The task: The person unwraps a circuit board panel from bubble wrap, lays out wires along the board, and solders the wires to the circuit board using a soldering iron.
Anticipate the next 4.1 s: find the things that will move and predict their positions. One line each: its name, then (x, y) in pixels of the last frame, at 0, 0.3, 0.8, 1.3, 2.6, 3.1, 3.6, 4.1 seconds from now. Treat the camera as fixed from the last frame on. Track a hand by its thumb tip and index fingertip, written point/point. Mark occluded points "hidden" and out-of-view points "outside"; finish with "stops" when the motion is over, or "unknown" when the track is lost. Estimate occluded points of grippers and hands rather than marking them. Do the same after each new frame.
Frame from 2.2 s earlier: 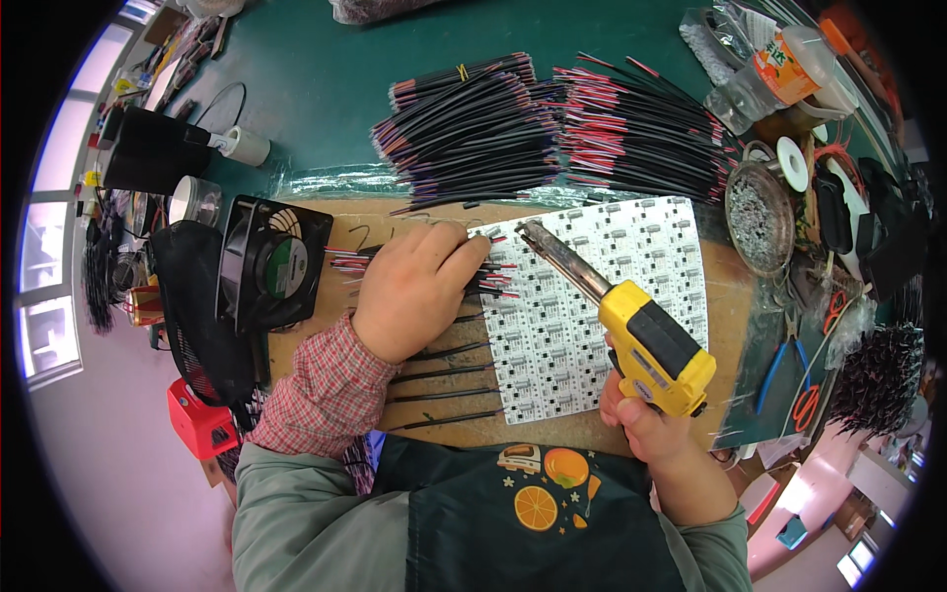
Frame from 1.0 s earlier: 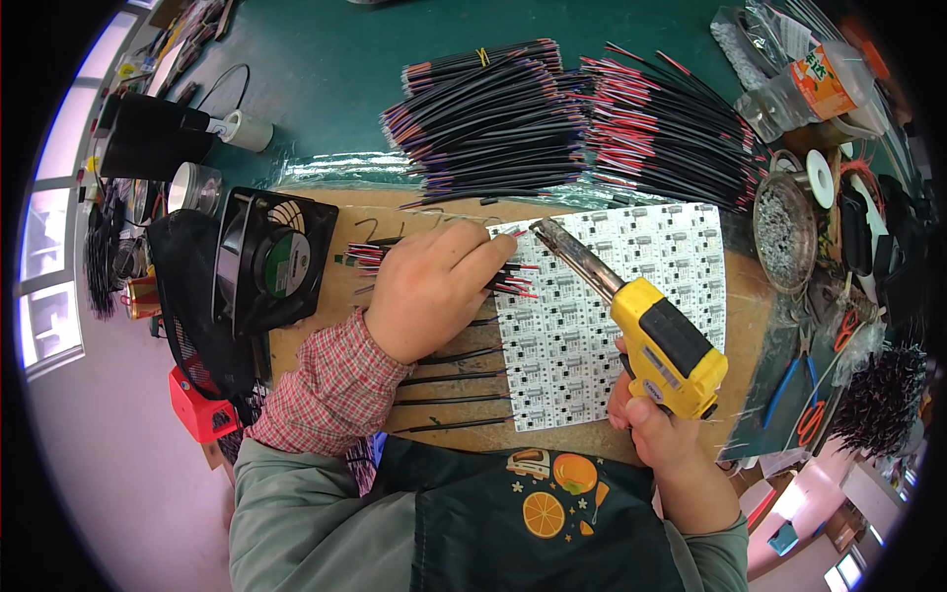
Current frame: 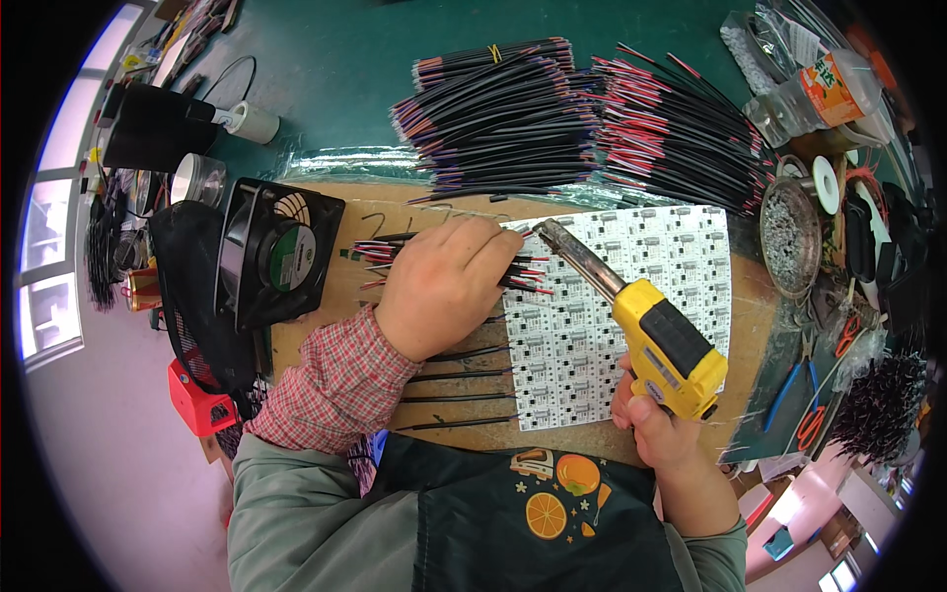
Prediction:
yellow soldering gun: (653, 327) (656, 328) (658, 335) (653, 337) (658, 348) (654, 349) (659, 364) (653, 361)
handful of black wires: (448, 266) (448, 266) (445, 260) (444, 261) (440, 253) (452, 310) (447, 288) (455, 293)
left hand: (490, 270)/(514, 240) (492, 268)/(514, 241) (480, 262)/(511, 241) (489, 260)/(509, 241) (470, 257)/(510, 239) (480, 321)/(533, 284) (477, 292)/(516, 266) (490, 295)/(524, 267)
right hand: (626, 407)/(625, 355) (628, 408)/(628, 350) (627, 415)/(629, 348) (620, 414)/(623, 367) (618, 427)/(625, 375) (613, 425)/(620, 392) (618, 437)/(621, 429) (614, 438)/(621, 373)

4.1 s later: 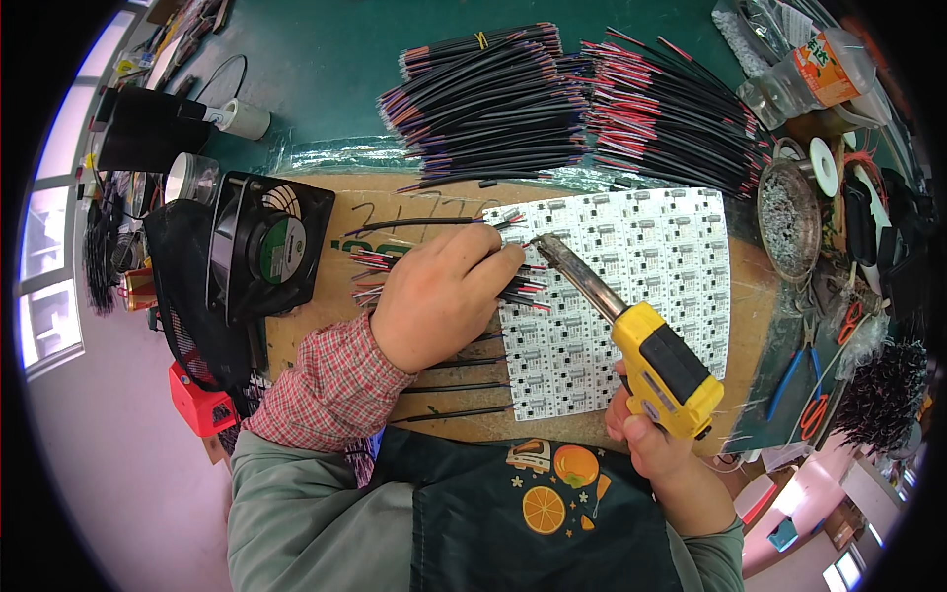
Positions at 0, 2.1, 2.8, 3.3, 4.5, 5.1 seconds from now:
yellow soldering gun: (651, 348) (652, 362) (662, 365) (667, 377) (650, 377) (652, 378)
handful of black wires: (447, 281) (441, 267) (440, 266) (442, 305) stops
left hand: (482, 283)/(515, 253) (473, 269)/(513, 255) (469, 272)/(510, 258) (486, 314)/(524, 275) (475, 311)/(515, 283) (474, 311)/(514, 283)
right hand: (612, 427)/(619, 361) (615, 440)/(618, 371) (622, 446)/(624, 370) (627, 455)/(629, 375) (608, 454)/(617, 387) (614, 452)/(617, 392)

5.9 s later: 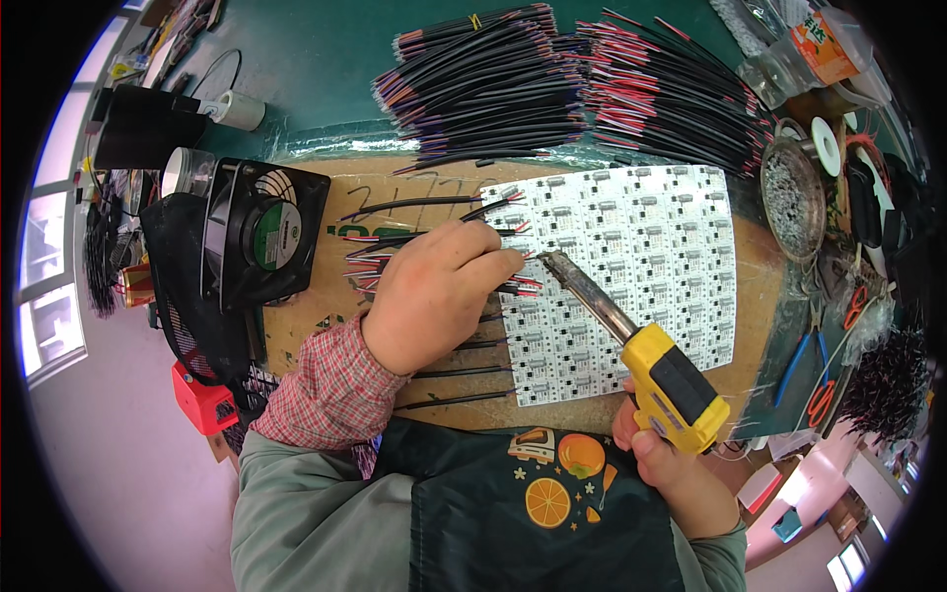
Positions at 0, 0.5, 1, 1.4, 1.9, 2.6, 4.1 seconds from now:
yellow soldering gun: (658, 367) (661, 371) (652, 377) (648, 379) (647, 374) (670, 378) (652, 387)
handful of black wires: (441, 277) (441, 274) (440, 270) (440, 271) (446, 294) (457, 335) (442, 309)
right hand: (621, 445)/(623, 380) (622, 449)/(624, 377) (613, 447)/(616, 421) (608, 447)/(615, 415) (614, 440)/(617, 429) (633, 453)/(630, 397) (610, 459)/(617, 408)

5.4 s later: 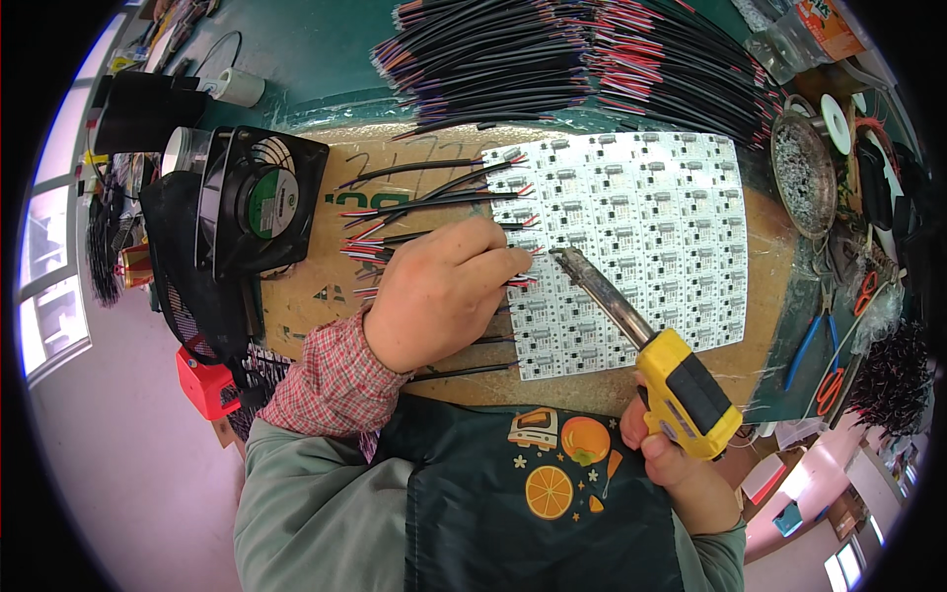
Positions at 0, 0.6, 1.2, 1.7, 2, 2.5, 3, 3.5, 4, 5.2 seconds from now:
yellow soldering gun: (672, 371) (668, 376) (671, 376) (673, 371) (672, 372) (672, 375) (665, 390) stops
handful of black wires: (440, 271) (437, 261) (438, 261) (438, 268) (434, 277) (453, 300) (461, 311) stops
left hand: (485, 281)/(521, 262) (485, 272)/(519, 263) (487, 273)/(521, 263) (500, 274)/(507, 254) (488, 271)/(499, 252) (506, 301)/(525, 283) (500, 313)/(529, 287) stops
right hand: (626, 452)/(633, 379) (627, 454)/(633, 380) (623, 455)/(633, 379) (634, 455)/(636, 369) (632, 454)/(633, 370) (631, 453)/(635, 394) (622, 459)/(632, 445) stops

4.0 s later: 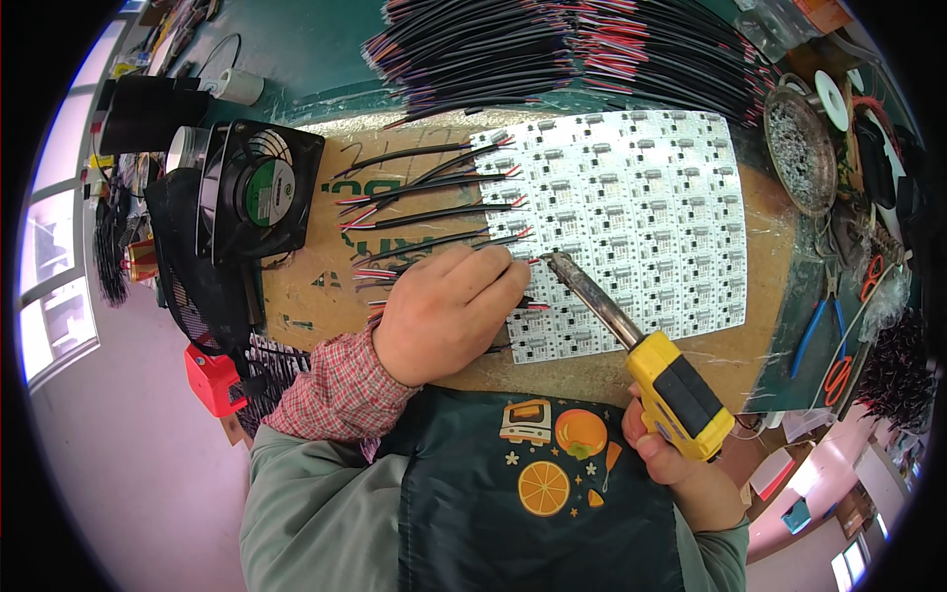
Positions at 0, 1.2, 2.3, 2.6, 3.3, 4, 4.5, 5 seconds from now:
left hand: (487, 294)/(522, 269) (489, 295)/(523, 273) (489, 296)/(524, 274) (488, 298)/(523, 275) (487, 297)/(522, 276) (486, 295)/(522, 277) (488, 293)/(522, 276) (477, 312)/(517, 283)
right hand: (622, 442)/(631, 431) (624, 449)/(633, 436) (624, 453)/(633, 439) (620, 453)/(632, 400) (622, 451)/(633, 438) (620, 452)/(632, 443) (623, 455)/(637, 443) (628, 452)/(636, 418)

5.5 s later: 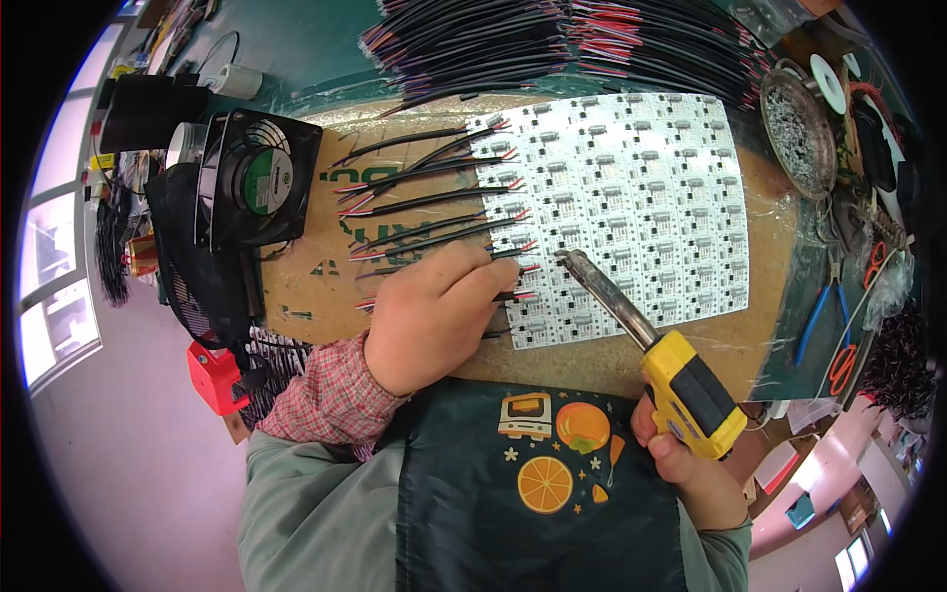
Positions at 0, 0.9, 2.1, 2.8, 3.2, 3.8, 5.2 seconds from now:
yellow soldering gun: (676, 373) (663, 384) (667, 386) (670, 388) (668, 389) (672, 390) (674, 395)
handful of black wires: (445, 300) hidden (453, 303) (453, 293) (451, 287) (451, 290) (469, 323)
right hand: (633, 450)/(646, 373) (629, 448)/(639, 441) (634, 453)/(646, 443) (635, 455)/(645, 442) (635, 456)/(643, 443) (635, 457)/(645, 445) (642, 459)/(652, 447)

